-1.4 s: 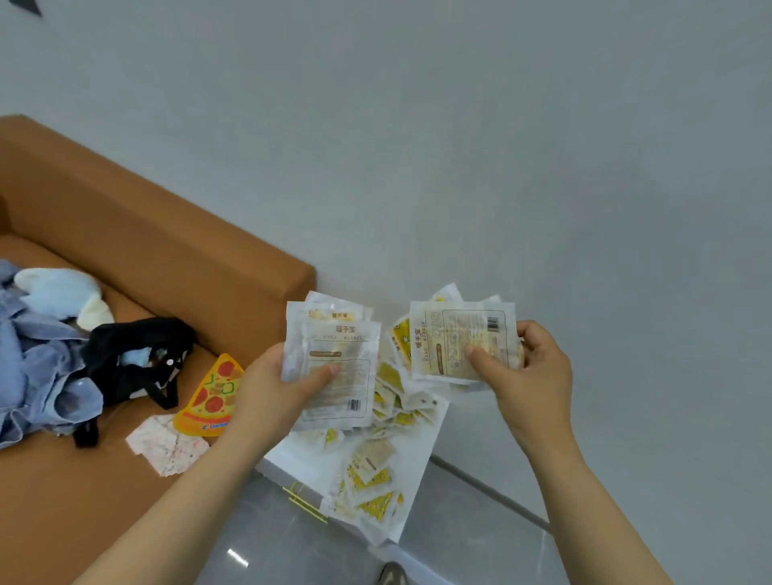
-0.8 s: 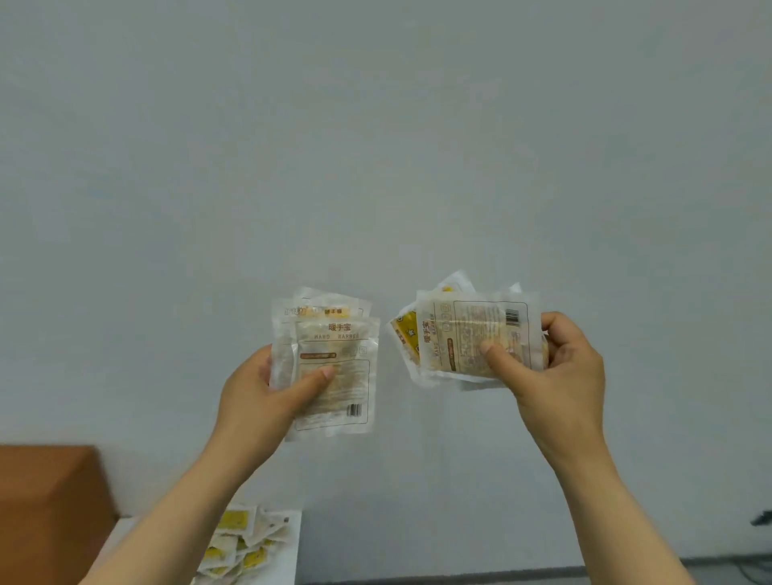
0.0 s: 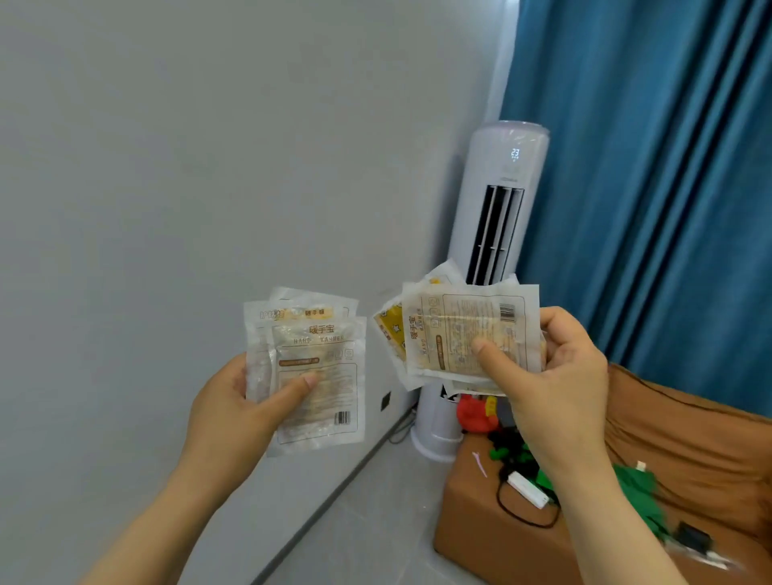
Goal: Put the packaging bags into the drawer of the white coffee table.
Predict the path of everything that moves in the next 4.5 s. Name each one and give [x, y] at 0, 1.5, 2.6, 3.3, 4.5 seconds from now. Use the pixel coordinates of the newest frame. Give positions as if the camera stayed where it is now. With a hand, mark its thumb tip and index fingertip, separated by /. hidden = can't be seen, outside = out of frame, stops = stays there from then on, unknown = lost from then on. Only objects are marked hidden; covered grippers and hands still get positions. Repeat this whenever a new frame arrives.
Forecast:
stack of white packaging bags: [308, 370] outside hidden hidden hidden
left hand: [310, 375]/[306, 355] outside unknown

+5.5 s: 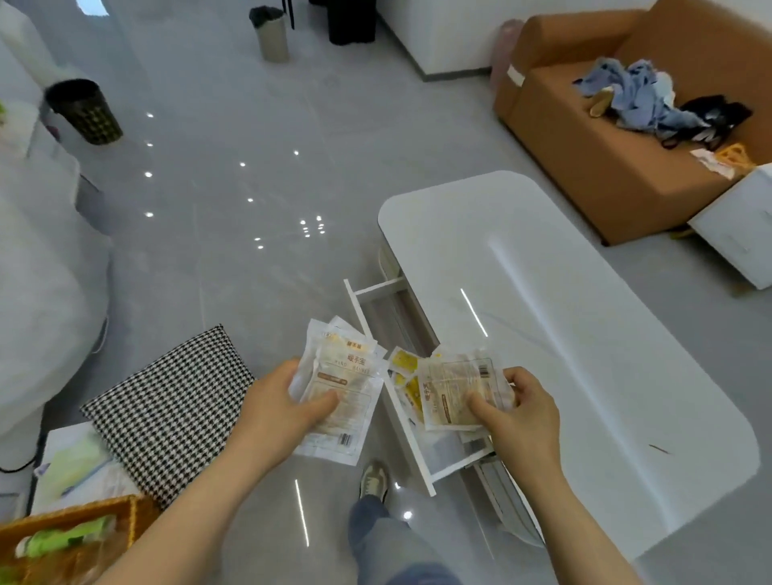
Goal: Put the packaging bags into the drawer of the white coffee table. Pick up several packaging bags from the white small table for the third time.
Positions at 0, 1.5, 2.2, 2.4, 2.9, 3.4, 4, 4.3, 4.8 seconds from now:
stack of white packaging bags: [339, 390] [376, 327] [383, 317] [383, 313] [380, 310] [380, 310] [380, 310] [380, 310] hidden
fanned bunch of white packaging bags: [456, 390] [419, 332] [405, 329] [399, 323] [396, 323] [397, 326] [397, 326] [397, 326] hidden
left hand: [339, 392]/[331, 376] [381, 311]/[378, 309] [383, 307]/[380, 300] [376, 308]/[377, 302] [377, 311]/[380, 303] [370, 289]/[375, 282] [435, 284]/[453, 275] [549, 395]/[585, 378] outside
right hand: [471, 397]/[485, 391] [423, 339]/[431, 336] [409, 335]/[416, 334] [403, 327]/[410, 327] [402, 329]/[417, 329] [401, 325]/[408, 322] [470, 323]/[493, 308] [587, 470]/[617, 445] outside

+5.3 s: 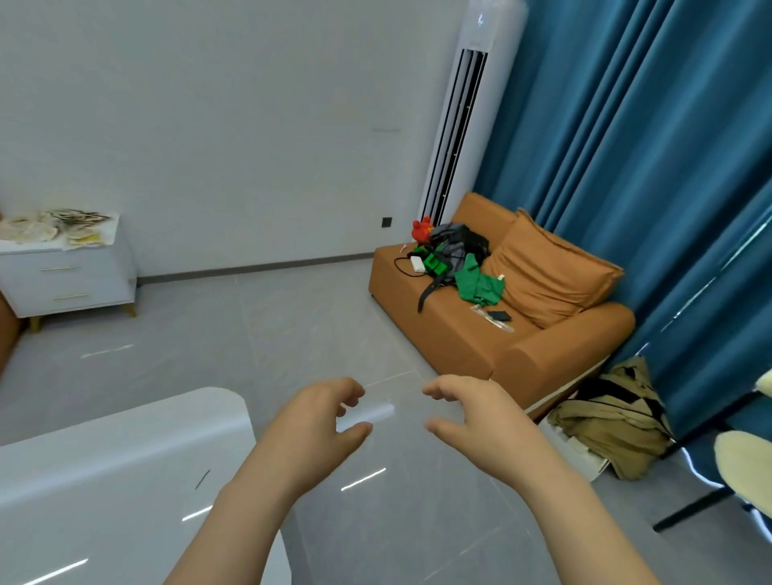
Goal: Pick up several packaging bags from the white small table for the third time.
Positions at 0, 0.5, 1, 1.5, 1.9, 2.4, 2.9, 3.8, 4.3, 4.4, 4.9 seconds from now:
left hand: [370, 417]/[370, 386] [349, 310]/[347, 295] [335, 237]/[327, 228] [251, 197]/[242, 191] [198, 180]/[188, 176] [156, 161]/[147, 159] [99, 160]/[90, 158] [25, 160]/[21, 161] [24, 180]/[19, 183] [28, 186]/[23, 190] [68, 216]/[59, 218]
right hand: [425, 415]/[418, 380] [391, 309]/[385, 293] [362, 233]/[355, 224] [277, 192]/[269, 185] [221, 176]/[214, 172] [182, 157]/[174, 153] [131, 154]/[125, 153] [80, 164]/[81, 166] [77, 180]/[83, 185] [79, 187]/[86, 191] [96, 216]/[104, 220]

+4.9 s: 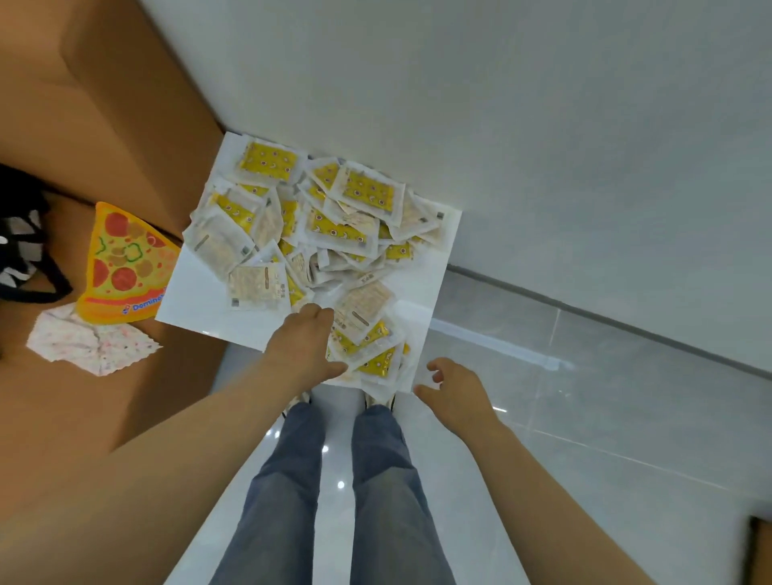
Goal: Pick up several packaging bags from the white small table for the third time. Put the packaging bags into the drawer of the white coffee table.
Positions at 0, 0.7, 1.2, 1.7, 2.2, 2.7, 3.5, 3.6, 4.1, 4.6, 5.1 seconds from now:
small bunch of beige-label packaging bags: [362, 314] [362, 314] [365, 307] [351, 314] [351, 321] [356, 321] [346, 310] [343, 307] [285, 302] [734, 452] hidden
bunch of yellow-patterned packaging bags: [380, 363] [380, 363] [368, 356] [378, 350] [405, 333] [407, 330] [413, 332] [419, 331] [448, 370] hidden hidden
left hand: [348, 365]/[328, 314] [375, 355]/[364, 294] [355, 325]/[355, 296] [343, 324]/[334, 312] [367, 386]/[340, 306] [358, 364]/[345, 298] [334, 313]/[341, 303] [331, 312]/[340, 297] [263, 314]/[286, 293] outside unknown
right hand: [416, 386]/[429, 364] [410, 367]/[421, 348] [368, 363]/[411, 331] [380, 349]/[408, 339] [409, 329]/[423, 330] [409, 326]/[423, 325] [418, 326]/[434, 319] [424, 326]/[442, 320] [455, 371]/[488, 354] unknown

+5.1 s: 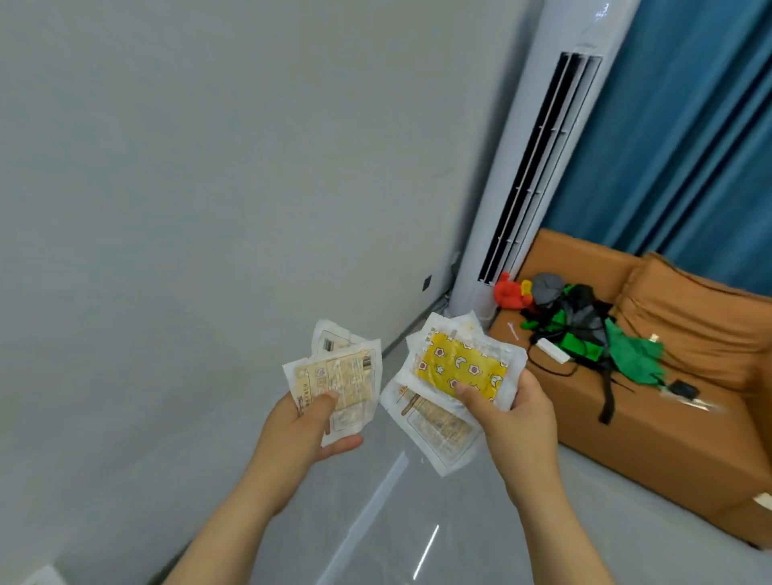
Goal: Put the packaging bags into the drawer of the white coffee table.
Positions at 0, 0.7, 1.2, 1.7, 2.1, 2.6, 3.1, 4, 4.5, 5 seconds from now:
small bunch of beige-label packaging bags: [337, 380] [576, 277] [716, 309] outside outside outside outside outside hidden hidden
bunch of yellow-patterned packaging bags: [454, 384] [689, 314] outside outside outside outside outside hidden hidden hidden
left hand: [330, 391]/[341, 372] [570, 283]/[583, 268] [705, 314]/[726, 302] outside outside outside outside unknown
right hand: [456, 386]/[474, 365] [694, 317]/[724, 303] outside outside outside outside outside unknown

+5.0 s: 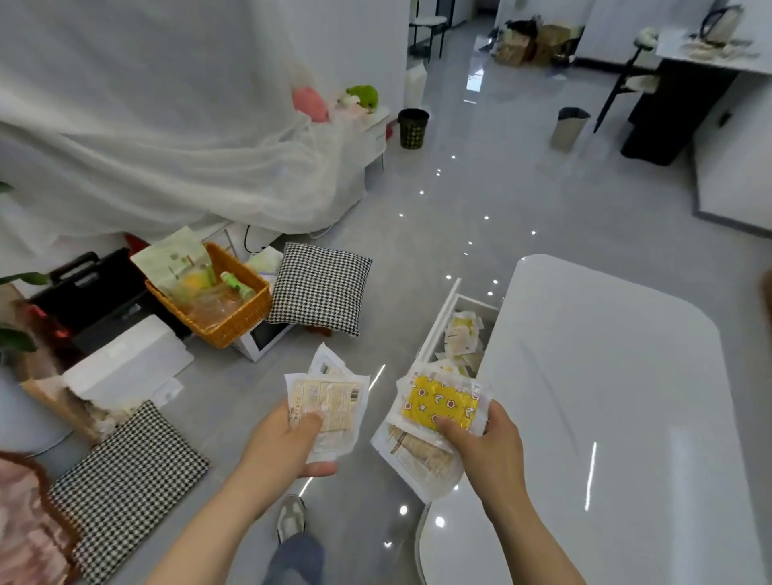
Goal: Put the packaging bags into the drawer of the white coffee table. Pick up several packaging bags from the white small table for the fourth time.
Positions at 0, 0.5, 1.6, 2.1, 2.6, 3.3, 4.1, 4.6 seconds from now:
small bunch of beige-label packaging bags: [327, 405] [309, 285] [447, 241] [481, 263] [466, 301] [443, 365] [456, 370] [464, 325]
bunch of yellow-patterned packaging bags: [432, 422] [378, 326] [508, 296] [500, 322] [446, 344] [437, 393] [446, 399] [454, 349]
left hand: [315, 410]/[325, 391] [300, 286]/[310, 268] [440, 236]/[445, 239] [477, 257]/[483, 261] [466, 294]/[472, 299] [447, 359]/[453, 362] [448, 361]/[457, 362] [459, 315]/[470, 323]
right hand: [438, 417]/[453, 398] [380, 321]/[396, 310] [513, 294]/[527, 298] [503, 329]/[512, 340] [444, 352]/[450, 364] [434, 400]/[439, 409] [431, 404]/[441, 419] [431, 356]/[444, 365]

